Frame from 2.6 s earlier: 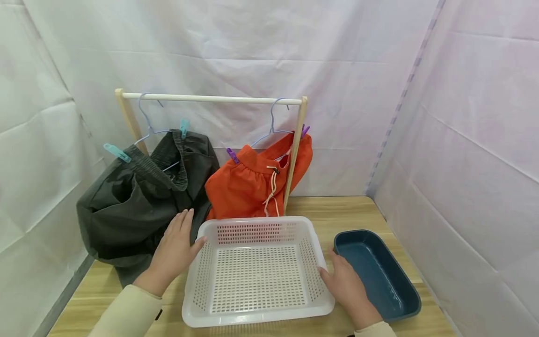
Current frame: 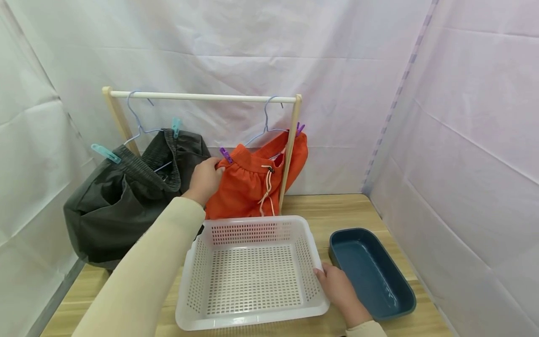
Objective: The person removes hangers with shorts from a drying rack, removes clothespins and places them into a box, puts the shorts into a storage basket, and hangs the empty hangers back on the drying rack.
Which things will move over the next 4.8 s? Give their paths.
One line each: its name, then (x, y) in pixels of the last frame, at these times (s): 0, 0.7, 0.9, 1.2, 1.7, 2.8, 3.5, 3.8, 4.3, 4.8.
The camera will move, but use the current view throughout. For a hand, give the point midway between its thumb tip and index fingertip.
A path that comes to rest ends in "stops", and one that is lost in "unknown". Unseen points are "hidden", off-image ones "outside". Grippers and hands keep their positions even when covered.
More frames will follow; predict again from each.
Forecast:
orange drawstring shorts: (251, 183) (251, 184) (249, 183) (249, 184) (248, 183) (247, 177) (246, 175) (244, 176) (241, 177) (235, 179)
light blue wire hanger: (266, 129) (266, 129) (264, 129) (262, 129) (259, 128) (245, 123) (242, 119) (240, 119) (233, 120) (227, 121)
purple clothespin: (226, 154) (225, 155) (223, 156) (221, 155) (219, 155) (206, 155) (201, 155) (199, 156) (191, 157) (182, 160)
purple clothespin: (300, 128) (299, 128) (299, 129) (299, 129) (298, 126) (282, 114) (283, 110) (283, 110) (279, 111) (275, 115)
left hand: (221, 164) (220, 164) (218, 164) (216, 164) (213, 164) (205, 166) (200, 164) (197, 165) (188, 168) (179, 169)

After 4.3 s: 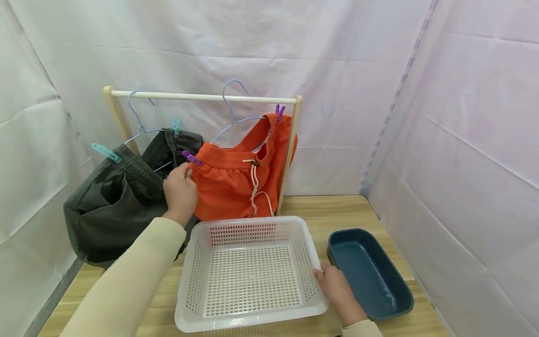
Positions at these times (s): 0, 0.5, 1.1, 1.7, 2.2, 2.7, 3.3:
orange drawstring shorts: (241, 177) (235, 179) (230, 180) (223, 181) (219, 183) (217, 184) (212, 186)
light blue wire hanger: (234, 121) (228, 122) (221, 122) (212, 122) (206, 120) (203, 117) (195, 116)
purple clothespin: (191, 157) (183, 160) (172, 160) (158, 160) (148, 161) (139, 157) (122, 157)
purple clothespin: (280, 112) (275, 116) (272, 116) (269, 115) (268, 116) (275, 115) (277, 114)
left hand: (188, 167) (179, 169) (169, 169) (154, 169) (144, 169) (136, 164) (119, 163)

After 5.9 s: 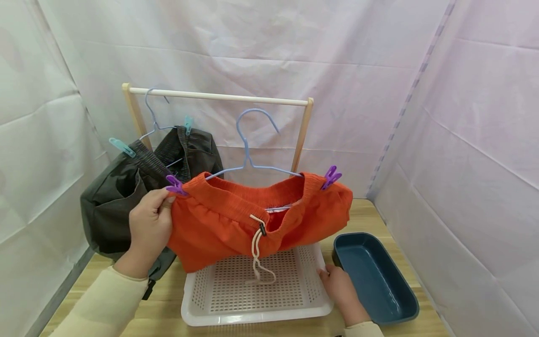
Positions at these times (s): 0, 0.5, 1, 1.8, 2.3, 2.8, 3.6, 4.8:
orange drawstring shorts: (255, 223) (257, 234) (255, 241) (256, 247) (256, 250) (252, 254) stops
light blue wire hanger: (248, 163) (250, 182) (245, 193) (256, 211) (260, 221) (263, 233) (260, 238) (261, 246)
purple clothespin: (176, 185) (180, 203) (181, 218) (193, 231) (199, 240) (202, 250) (202, 256) (202, 263)
purple clothespin: (331, 177) (325, 194) (314, 200) (313, 215) (314, 224) (314, 235) (313, 237) (315, 241)
left hand: (171, 194) (176, 211) (176, 227) (185, 239) (192, 248) (195, 256) (197, 266) (194, 272)
right hand: (324, 273) (323, 273) (321, 274) (321, 274) (321, 273) (322, 273) (323, 271) (321, 244)

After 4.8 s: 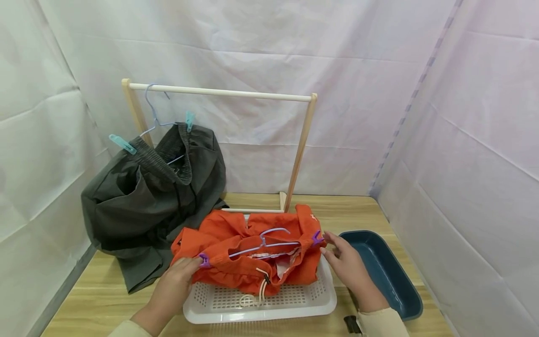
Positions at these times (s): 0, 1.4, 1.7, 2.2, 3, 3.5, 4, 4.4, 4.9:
purple clothespin: (318, 240) (318, 238) (317, 238) (318, 239) (318, 241) (320, 240) (328, 235) (331, 233) (338, 232)
right hand: (324, 242) (319, 237) (319, 239) (318, 241) (322, 242) (324, 240) (333, 236) (336, 235) (341, 233)

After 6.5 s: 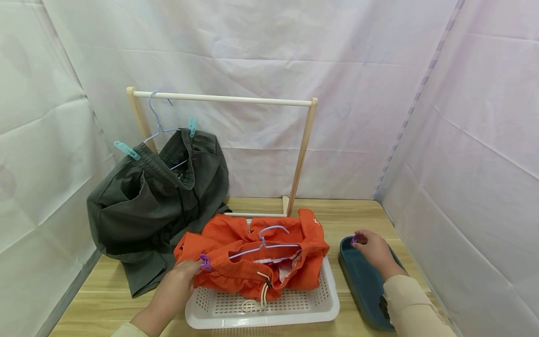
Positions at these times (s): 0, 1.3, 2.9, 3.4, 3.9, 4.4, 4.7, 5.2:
purple clothespin: (355, 241) (356, 249) hidden hidden hidden (358, 265) stops
right hand: (356, 241) (355, 253) unknown

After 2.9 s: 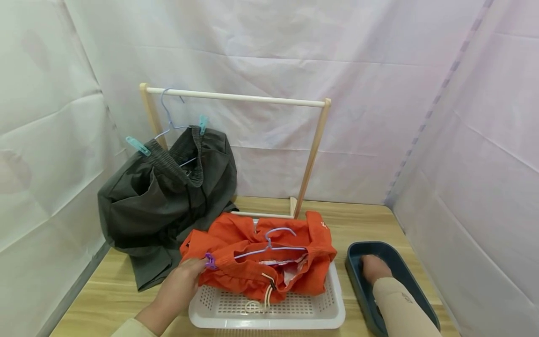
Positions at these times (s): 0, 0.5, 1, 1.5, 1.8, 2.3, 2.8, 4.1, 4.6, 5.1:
light blue wire hanger: (269, 246) (270, 246) (270, 245) (269, 242) (268, 242) (268, 238) stops

